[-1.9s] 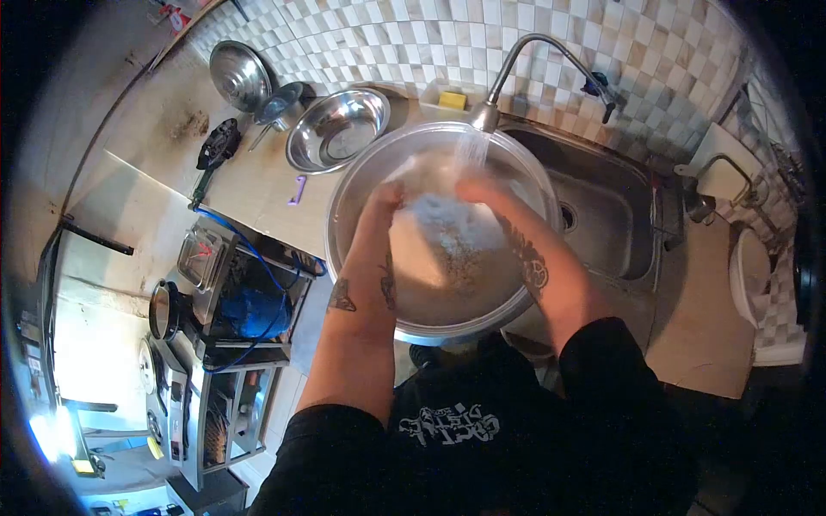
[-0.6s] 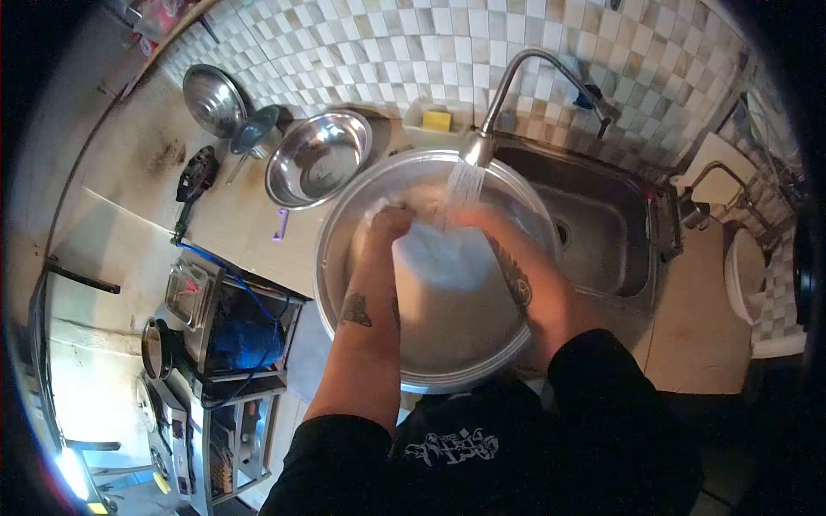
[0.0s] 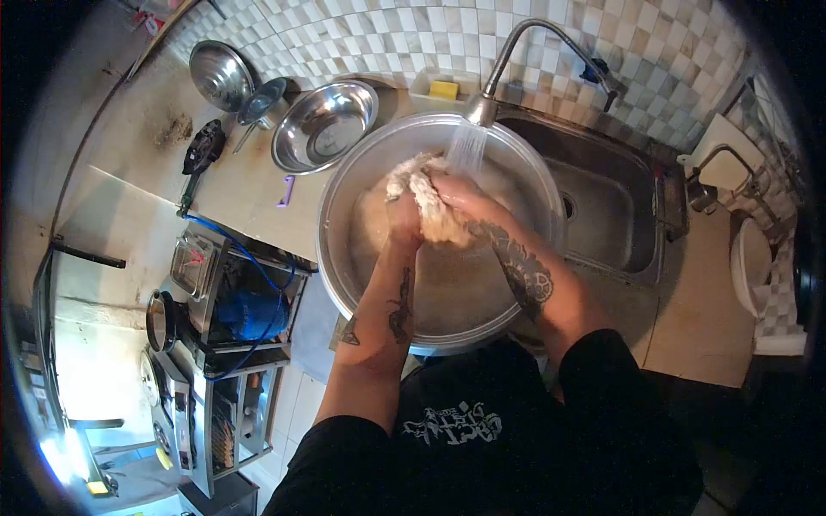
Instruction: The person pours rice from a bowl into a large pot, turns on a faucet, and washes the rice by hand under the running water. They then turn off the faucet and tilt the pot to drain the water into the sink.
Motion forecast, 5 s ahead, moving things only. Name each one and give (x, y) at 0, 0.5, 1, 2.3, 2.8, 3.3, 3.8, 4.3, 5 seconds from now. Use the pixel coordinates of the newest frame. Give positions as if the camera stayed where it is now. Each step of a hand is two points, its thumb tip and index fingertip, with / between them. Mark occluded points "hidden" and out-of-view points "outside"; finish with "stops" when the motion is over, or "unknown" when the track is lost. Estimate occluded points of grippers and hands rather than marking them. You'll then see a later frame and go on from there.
white rice: (432, 219) (441, 217) (442, 200) (441, 236) (441, 225) (441, 218) (442, 226) (440, 233) (442, 218)
left hand: (427, 193)/(428, 188) (406, 189)/(403, 176) (425, 164)/(443, 163) (427, 205)/(438, 203) (452, 203)/(443, 184) (464, 209)/(455, 184) (429, 203)/(414, 194) (471, 291)/(470, 267) (443, 211)/(440, 199)
right hand: (425, 175)/(424, 182) (469, 184)/(472, 182) (439, 161)/(438, 169) (430, 191)/(426, 197) (457, 189)/(468, 175) (471, 202)/(476, 194) (465, 206)/(469, 197) (467, 208)/(466, 203) (463, 195)/(464, 192)

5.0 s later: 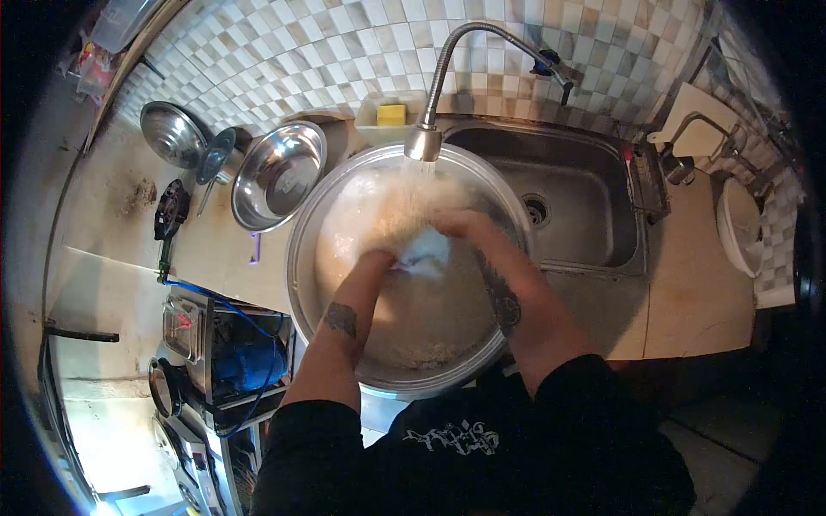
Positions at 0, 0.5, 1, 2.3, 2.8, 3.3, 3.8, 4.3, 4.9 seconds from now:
white rice: (410, 252) (408, 264) (418, 275) (403, 249) (392, 254) (414, 264) (401, 249) hidden hidden
left hand: (411, 244)/(406, 231) (370, 252)/(362, 247) (406, 249)/(407, 239) (422, 240)/(417, 223) (384, 240)/(377, 237) (390, 225)/(414, 222) (425, 233)/(418, 232) (438, 212)/(434, 197) (432, 268)/(420, 260)

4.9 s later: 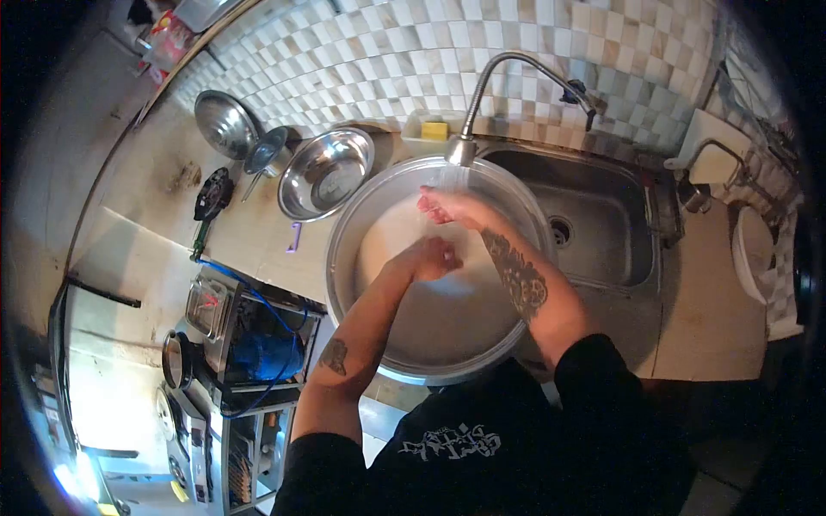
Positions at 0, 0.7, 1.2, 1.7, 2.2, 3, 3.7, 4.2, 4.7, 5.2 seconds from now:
large metal pot: (439, 268) (439, 268) (439, 268) (439, 268) (439, 268) (439, 268) (439, 268) (439, 268) (440, 267) (420, 279)
left hand: (459, 264)/(450, 258) (461, 241)/(457, 240) (457, 175)/(463, 176) (442, 235)/(441, 237) (467, 204)/(464, 201) (432, 212)/(436, 206) (461, 234)/(461, 230) (330, 281)/(315, 264) (329, 285)/(344, 278) (302, 299)/(321, 291)
right hand: (422, 189)/(424, 204) (445, 214)/(451, 210) (486, 202)/(482, 196) (435, 180)/(434, 188) (437, 206)/(439, 200) (437, 167)/(427, 184) (590, 120)/(601, 115) (585, 104)/(589, 115) (562, 166)/(539, 172) (527, 200)/(507, 206)

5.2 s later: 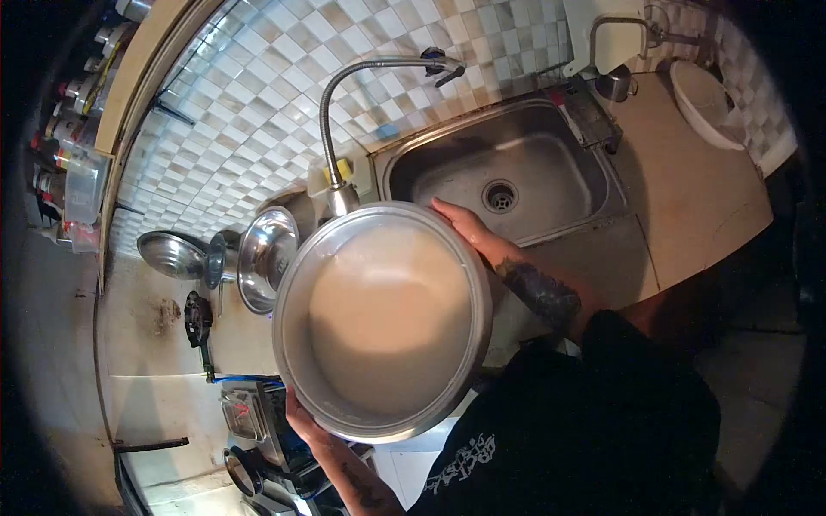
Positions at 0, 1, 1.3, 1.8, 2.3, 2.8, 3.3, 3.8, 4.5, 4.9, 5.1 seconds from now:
white rice: hidden (359, 363) (356, 366) (378, 352) (389, 348) (384, 348) (386, 345) (389, 346) (387, 336) (393, 324) (395, 323)
left hand: (290, 389)/(302, 374) (274, 412)/(278, 400) (271, 410)/(281, 397) (266, 416)/(274, 402) (268, 410)/(272, 397) (264, 401)/(276, 382) (259, 399)/(273, 380) (263, 401)/(268, 386) (257, 396)/(263, 379) (273, 393)/(267, 372) (273, 388)/(264, 370)
right hand: (434, 200)/(419, 216) (533, 332)/(511, 338) (505, 258)/(483, 261) (459, 188)/(431, 201) (448, 194)/(429, 204) (509, 247)/(500, 232) (552, 214)/(543, 194) (579, 208)/(565, 186) (447, 186)/(440, 204) (481, 172)/(446, 187) (478, 171)/(443, 189)

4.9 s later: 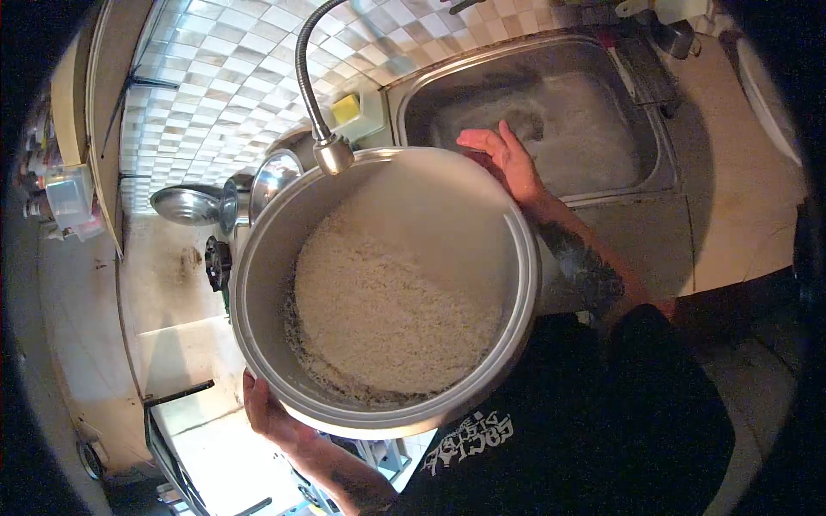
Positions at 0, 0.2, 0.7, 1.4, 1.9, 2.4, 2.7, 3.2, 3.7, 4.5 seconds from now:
large metal pot: (385, 292) (385, 290) (382, 285) (382, 285) (381, 284) (383, 281) stops
white rice: (385, 310) (387, 308) (390, 301) (390, 299) (392, 295) (396, 289) (396, 285) (398, 281) stops
left hand: (261, 382)/(258, 356) (260, 379)/(255, 354) (246, 372)/(249, 347) (244, 368)/(245, 342) (241, 365)/(244, 340) (239, 360)/(243, 334) (237, 358)/(240, 330) (226, 351)/(241, 319) stops
right hand: (506, 120)/(463, 134) (503, 119)/(460, 136) (487, 116)/(452, 141) (483, 119)/(450, 144) stops

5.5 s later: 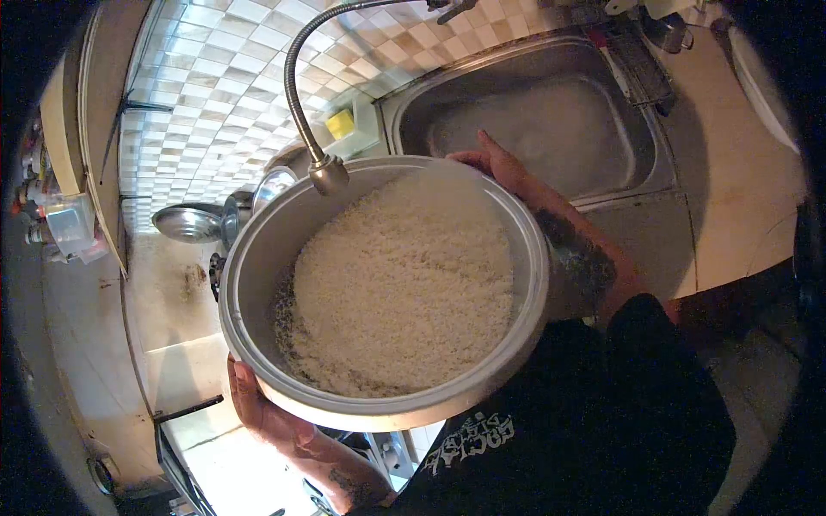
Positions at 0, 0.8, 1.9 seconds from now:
left hand: (237, 369)/(247, 333) (230, 366)/(245, 333) (329, 370)/(326, 360)
right hand: (481, 130)/(447, 160) (481, 132)/(448, 162) (411, 148)/(393, 174)

